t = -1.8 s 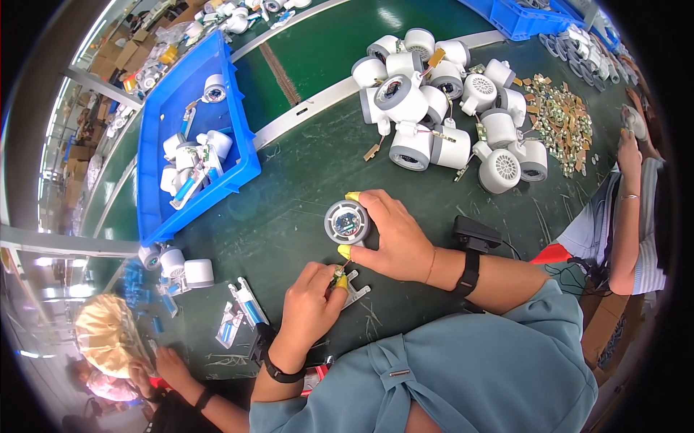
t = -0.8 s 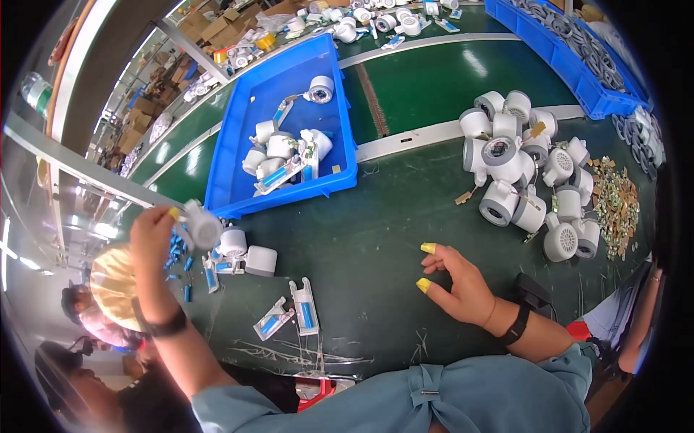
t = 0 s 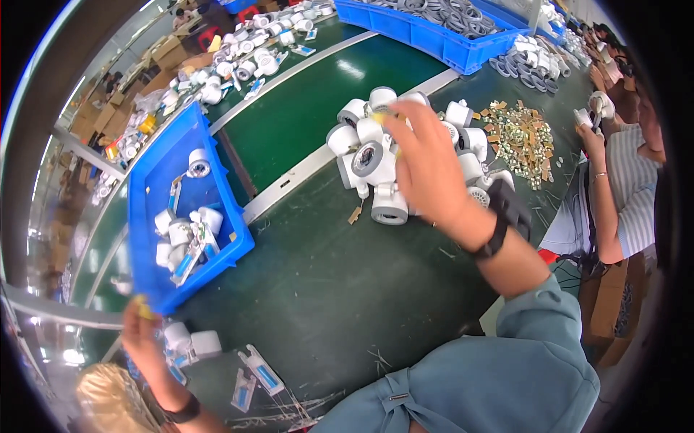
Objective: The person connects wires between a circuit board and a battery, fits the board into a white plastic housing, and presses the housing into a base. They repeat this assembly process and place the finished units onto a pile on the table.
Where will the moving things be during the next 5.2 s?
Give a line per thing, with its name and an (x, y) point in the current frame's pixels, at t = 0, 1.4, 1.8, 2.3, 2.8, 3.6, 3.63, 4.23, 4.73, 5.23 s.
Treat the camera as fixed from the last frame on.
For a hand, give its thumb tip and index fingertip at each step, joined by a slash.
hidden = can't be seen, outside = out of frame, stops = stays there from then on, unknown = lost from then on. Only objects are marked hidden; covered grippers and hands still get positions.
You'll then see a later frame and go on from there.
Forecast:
white fan head with circuit board: (374, 162) (361, 259) (360, 265) (361, 265) (358, 273) (359, 271) stops
white handle shell with blue battery: (262, 371) (314, 359) (310, 382) (310, 382) (340, 356) (365, 342) stops
white handle shell with blue battery: (244, 391) (270, 331) (276, 335) stops
left hand: (141, 307)/(138, 296) (289, 352)/(297, 339) (281, 369)/(286, 352) (292, 388)/(301, 376) (327, 355)/(330, 346) (352, 342)/(350, 330) (353, 342)/(351, 330) (353, 341)/(352, 329) (353, 334)/(352, 322) (353, 341)/(355, 326)
right hand: (408, 158)/(389, 129) (378, 314)/(369, 321) (375, 320)/(370, 329) (375, 320)/(372, 328) (371, 329)/(369, 335) (372, 330)/(367, 336) (372, 330)/(367, 336) (373, 330)/(368, 335) (370, 330)/(367, 332) (372, 326)/(369, 328)

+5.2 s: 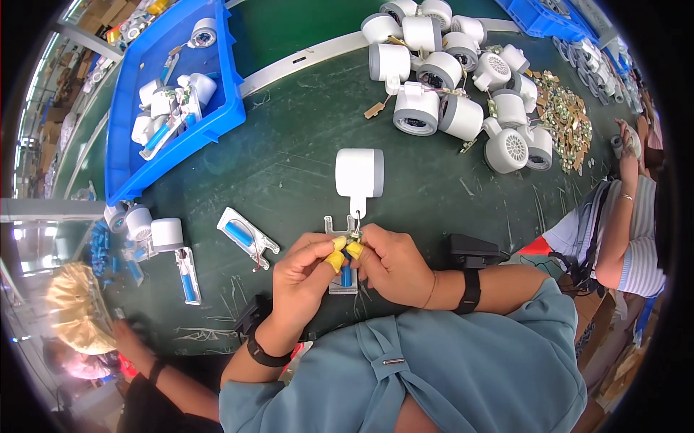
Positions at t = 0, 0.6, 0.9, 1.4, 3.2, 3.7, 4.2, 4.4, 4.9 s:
white fan head with circuit board: (359, 173) (356, 176) (350, 177) (342, 178) (105, 252) stops
white handle shell with blue battery: (343, 263) (326, 245) (327, 249) (324, 249) (110, 264) hidden hidden hidden hidden
white handle shell with blue battery: (246, 236) (246, 236) (246, 236) (246, 236) (294, 250) (344, 234) (343, 265) (340, 291) (328, 294)
white fan head with circuit board: hidden hidden hidden (363, 115) (363, 115) (363, 115) (332, 126) (309, 156) (307, 166)
white handle shell with blue battery: (188, 276) (188, 276) (188, 276) (188, 276) (244, 276) (278, 258) stops
white handle shell with blue battery: hidden (176, 296) (176, 296) (176, 296) (209, 289) (234, 268) stops
left hand: (334, 261)/(341, 243) (332, 255)/(326, 226) (321, 252)/(319, 231) (316, 249)/(313, 228) (232, 303)/(216, 284) (360, 268)/(380, 249) (338, 277)/(353, 259) (340, 282)/(349, 268) (325, 271)/(329, 257)
right hand: (360, 248)/(356, 250) (387, 213)/(395, 162) (361, 206)/(361, 153) (359, 207)/(361, 153) (343, 270)/(323, 265) (418, 173)/(395, 155) (372, 123)/(366, 114) (339, 168)/(346, 149) (368, 198)/(348, 207)

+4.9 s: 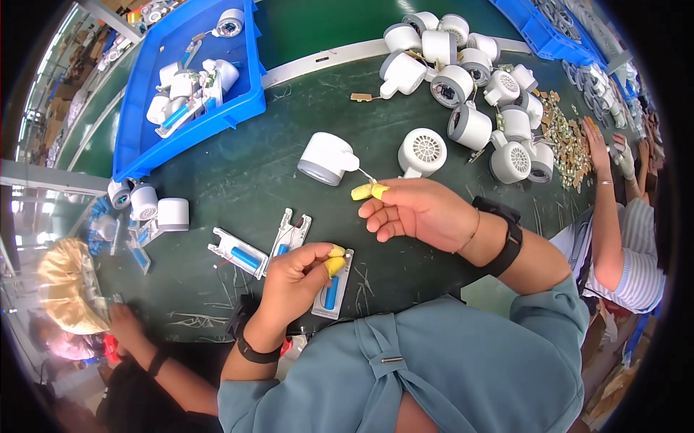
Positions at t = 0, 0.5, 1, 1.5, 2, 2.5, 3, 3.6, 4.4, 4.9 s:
white handle shell with blue battery: (333, 286) (338, 288) (339, 287) (338, 289) (337, 291) (338, 277) (341, 265) (338, 267) stops
white fan head with circuit board: (325, 158) (338, 173) (336, 175) (338, 184) (339, 185) (339, 184) (344, 188) (370, 194) (366, 202) (368, 201)
left hand: (331, 264)/(336, 251) (338, 262)/(341, 250) (338, 256)/(340, 243) (337, 254)/(338, 247) (339, 255)/(341, 249) (345, 258)/(346, 241) (351, 259)/(347, 240) (364, 264)/(362, 246) (328, 262)/(332, 242) (327, 256)/(330, 233)
right hand: (381, 194)/(360, 202) (371, 245)/(358, 251) (367, 251)/(357, 256) (370, 251)/(361, 248) (369, 252)/(359, 246) (358, 259)/(361, 249) (377, 208)/(354, 161) (384, 209)/(380, 164) (373, 231)/(381, 172) (371, 228)/(381, 171)

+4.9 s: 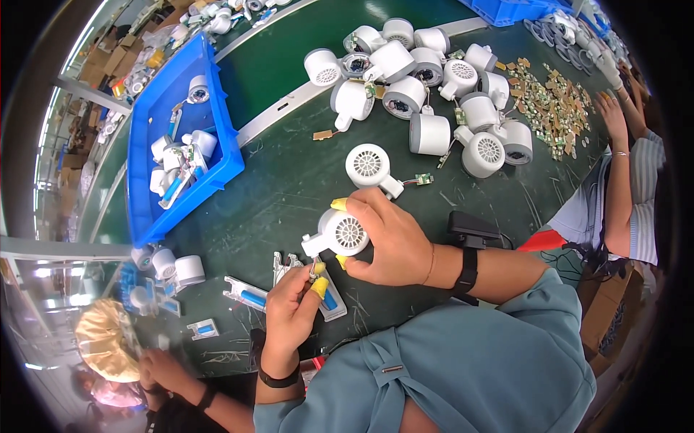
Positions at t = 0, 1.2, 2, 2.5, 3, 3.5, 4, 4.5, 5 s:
white handle shell with blue battery: (329, 294) (332, 298) (199, 218) (156, 152) hidden hidden hidden hidden hidden
white fan head with circuit board: (343, 232) (340, 233) (216, 191) (171, 116) hidden hidden hidden hidden hidden
white fan head with circuit board: (368, 166) (368, 166) (368, 166) (368, 166) (368, 166) (368, 166) (368, 166) (364, 170) (355, 179)
white handle shell with blue battery: (284, 270) (284, 270) (284, 270) (284, 270) (314, 284) (325, 285) (329, 250) (336, 244) (337, 252)
white handle shell with blue battery: (203, 329) (203, 329) (203, 329) (203, 329) (203, 329) (225, 292) (286, 183) stops
white handle shell with blue battery: hidden hidden hidden hidden hidden (204, 326) (252, 228) (254, 222) (254, 222)
left hand: (321, 287)/(319, 266) (328, 291)/(325, 266) (168, 173)/(181, 170) (197, 199)/(200, 189) (304, 310)/(293, 290) (235, 321)/(215, 309) (267, 236)/(247, 212) (324, 277)/(318, 256) (326, 250)/(333, 233)
right hand: (352, 255)/(344, 204) (351, 257)/(341, 205) (351, 234)/(336, 238) (351, 256)/(337, 250) (357, 271)/(341, 257) (348, 316)/(319, 299) (360, 289)/(335, 266) (420, 208)/(418, 198) (381, 249)/(370, 252)

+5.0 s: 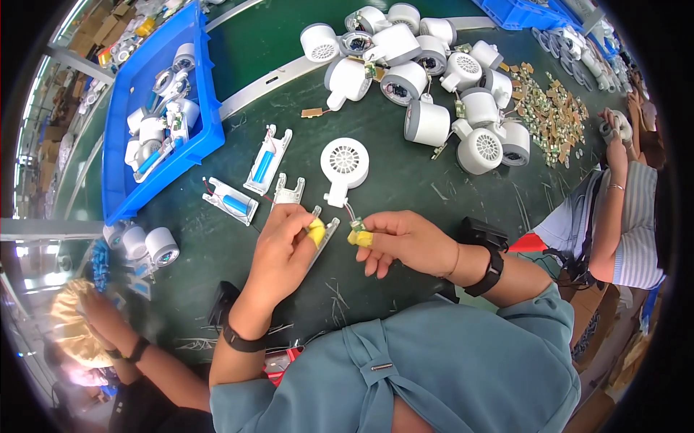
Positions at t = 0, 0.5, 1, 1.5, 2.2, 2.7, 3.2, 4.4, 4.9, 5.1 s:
white fan head with circuit board: (344, 162) (342, 173) (345, 176) (346, 177) (348, 179) (340, 178) (338, 181) (340, 192) stops
white handle shell with blue battery: (318, 238) (324, 261) (323, 286) (314, 263) (328, 275) (325, 276) (324, 275) (311, 284) stops
left hand: (307, 235)/(315, 218) (328, 266)/(324, 247) (323, 266)/(327, 252) (326, 266)/(328, 250) (329, 268)/(334, 253) (331, 263)/(324, 244) (328, 262)/(323, 243) (311, 265)/(313, 252) stops
right hand: (365, 238)/(353, 241) (347, 251)/(343, 263) (350, 254)/(344, 265) (351, 257)/(344, 264) (350, 256)/(347, 259) (378, 216)/(377, 170) (346, 209)/(348, 153) (337, 224)/(347, 164) stops

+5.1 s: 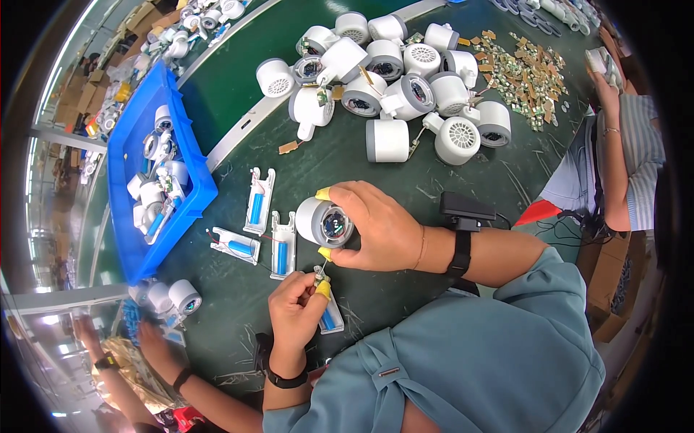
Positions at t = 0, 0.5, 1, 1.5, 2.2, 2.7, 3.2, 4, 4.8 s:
white fan head with circuit board: (324, 221) (324, 222) (324, 221) (280, 262) (228, 311) hidden hidden hidden hidden
white handle shell with blue battery: (327, 306) (328, 307) (329, 305) (329, 306) (201, 349) (111, 267) hidden hidden hidden
white handle shell with blue battery: (236, 246) (236, 246) (236, 246) (236, 246) (236, 246) (236, 246) (234, 253) (321, 324) (331, 311)
white fan head with circuit board: (458, 140) (458, 140) (458, 140) (458, 140) (458, 140) (458, 140) (458, 140) (464, 154) (324, 214)
left hand: (321, 289)/(322, 281) (321, 290)/(322, 281) (323, 289)/(321, 278) (322, 289)/(322, 280) (154, 314)/(169, 311) (96, 259)/(91, 258) (214, 236)/(213, 228) (298, 327)/(302, 317) (318, 295)/(318, 282)

